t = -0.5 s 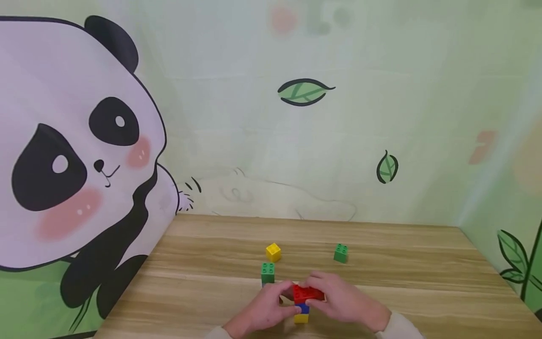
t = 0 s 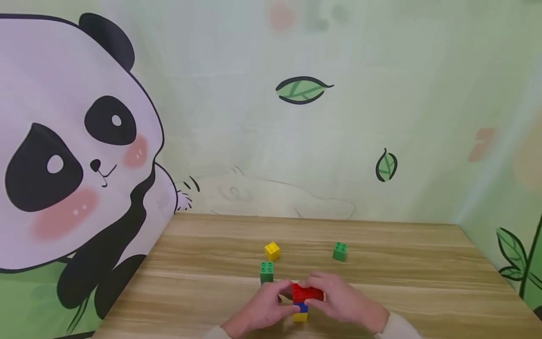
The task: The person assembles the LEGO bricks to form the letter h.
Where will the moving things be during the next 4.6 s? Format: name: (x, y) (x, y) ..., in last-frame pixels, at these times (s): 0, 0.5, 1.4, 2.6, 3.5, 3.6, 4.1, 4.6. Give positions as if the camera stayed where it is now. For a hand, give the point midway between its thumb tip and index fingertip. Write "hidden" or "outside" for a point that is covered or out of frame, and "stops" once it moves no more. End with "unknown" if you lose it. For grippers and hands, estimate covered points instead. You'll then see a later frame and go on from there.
right hand: (294, 286) (295, 287) (295, 286) (296, 287) (294, 286) (294, 286) (302, 271) (303, 261)

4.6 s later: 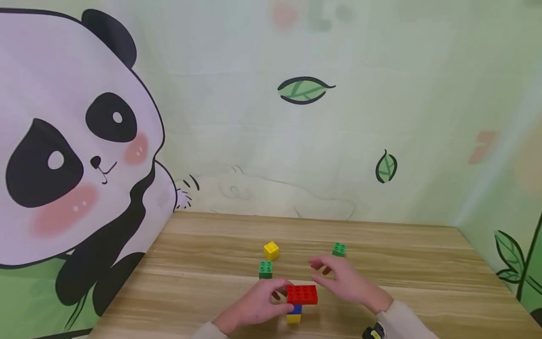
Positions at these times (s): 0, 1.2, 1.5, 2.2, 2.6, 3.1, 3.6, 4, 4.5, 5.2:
long red brick: (302, 295) (282, 298) (282, 299) (282, 299) (283, 299) (281, 298) (282, 297) (282, 292) (285, 288) (285, 285)
dark blue and yellow brick stack: (294, 314) (275, 318) (275, 318) (274, 318) (275, 318) (275, 318) (274, 317) (276, 313) (279, 308) (281, 306)
green and light blue brick stack: (266, 271) (266, 271) (266, 271) (265, 270) (274, 271) (299, 270) (313, 282) (316, 289) (315, 295) (308, 297)
left hand: (292, 289) (273, 290) (273, 291) (272, 292) (274, 290) (278, 288) (281, 290) (281, 286) (284, 281) (285, 278)
right hand: (302, 261) (272, 261) (268, 260) (261, 260) (268, 259) (292, 257) (305, 268) (308, 275) (308, 281) (302, 282)

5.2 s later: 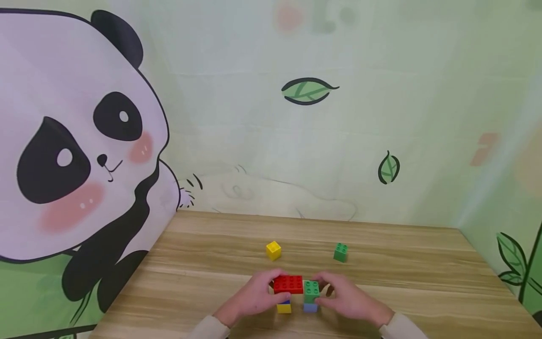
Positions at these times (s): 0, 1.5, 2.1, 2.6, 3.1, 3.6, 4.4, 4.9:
left hand: (288, 277) (294, 277) (297, 272) stops

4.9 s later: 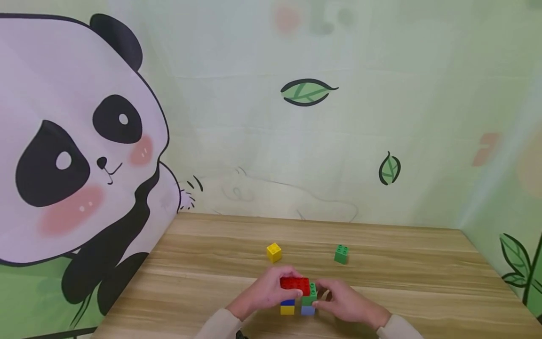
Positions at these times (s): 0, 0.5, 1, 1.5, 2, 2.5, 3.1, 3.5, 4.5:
right hand: (303, 289) (303, 289) (303, 289) (306, 286) (319, 266) (330, 251) (335, 244) (333, 245) (327, 248)

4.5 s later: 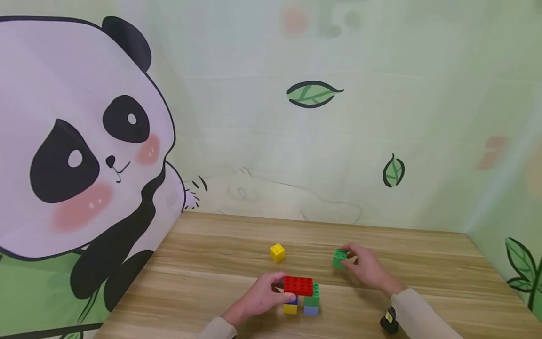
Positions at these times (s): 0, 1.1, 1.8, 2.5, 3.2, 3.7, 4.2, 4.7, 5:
green square brick: (340, 259) (315, 261) (298, 273) (291, 277) stops
right hand: (330, 250) (307, 251) (291, 263) (285, 269) stops

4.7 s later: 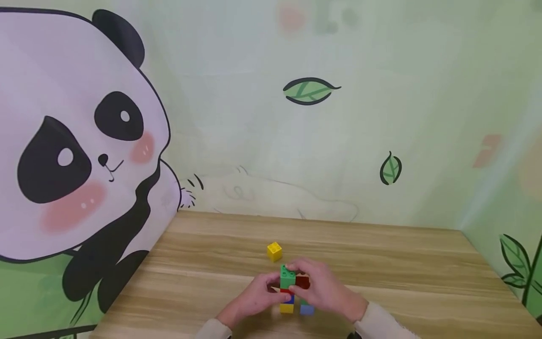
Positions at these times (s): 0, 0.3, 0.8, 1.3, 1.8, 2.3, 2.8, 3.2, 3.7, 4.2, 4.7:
long red brick: (299, 283) (300, 283) (297, 285) (292, 289) (290, 290) (289, 291) (289, 290) (289, 290) (291, 289) stops
green square brick: (288, 277) (288, 277) (287, 279) (281, 280) (278, 281) (278, 281) (278, 281) (278, 281) (279, 279) stops
yellow square brick: (274, 251) (274, 251) (274, 251) (274, 251) (274, 251) (274, 251) (278, 253) (284, 255) (298, 255) (308, 252) (305, 255)
left hand: (289, 277) (290, 277) (288, 278) (284, 280) (280, 282) (279, 283) (280, 283) (281, 282) (283, 281) (284, 278) (286, 276)
right hand: (281, 271) (281, 270) (280, 270) (287, 249) (281, 245) (275, 241) (273, 246) (277, 247) (290, 246) (297, 243) (295, 244)

